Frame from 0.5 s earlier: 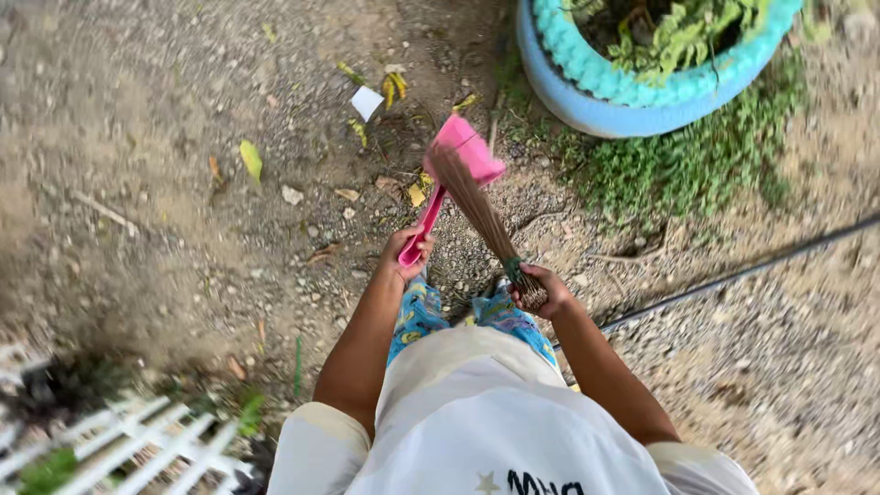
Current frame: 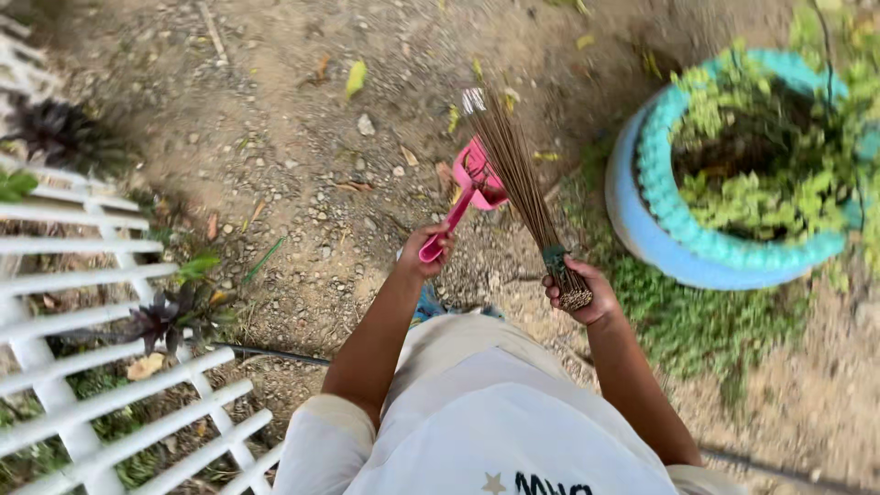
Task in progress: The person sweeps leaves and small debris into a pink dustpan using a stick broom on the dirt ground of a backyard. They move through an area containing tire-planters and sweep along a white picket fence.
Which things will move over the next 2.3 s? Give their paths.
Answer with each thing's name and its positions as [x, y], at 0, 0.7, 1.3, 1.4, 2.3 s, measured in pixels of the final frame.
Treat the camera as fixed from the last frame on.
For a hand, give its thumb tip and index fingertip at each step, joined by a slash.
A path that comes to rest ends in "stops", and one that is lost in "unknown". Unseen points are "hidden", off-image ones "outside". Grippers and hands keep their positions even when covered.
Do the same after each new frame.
pink dustpan: [472, 186] [346, 105] outside outside outside
stick broom: [525, 199] [397, 56] outside outside outside
left hand: [443, 223]/[445, 229] [325, 167]/[328, 173] outside outside outside
right hand: [571, 258]/[552, 262] [445, 107]/[432, 117] outside outside outside

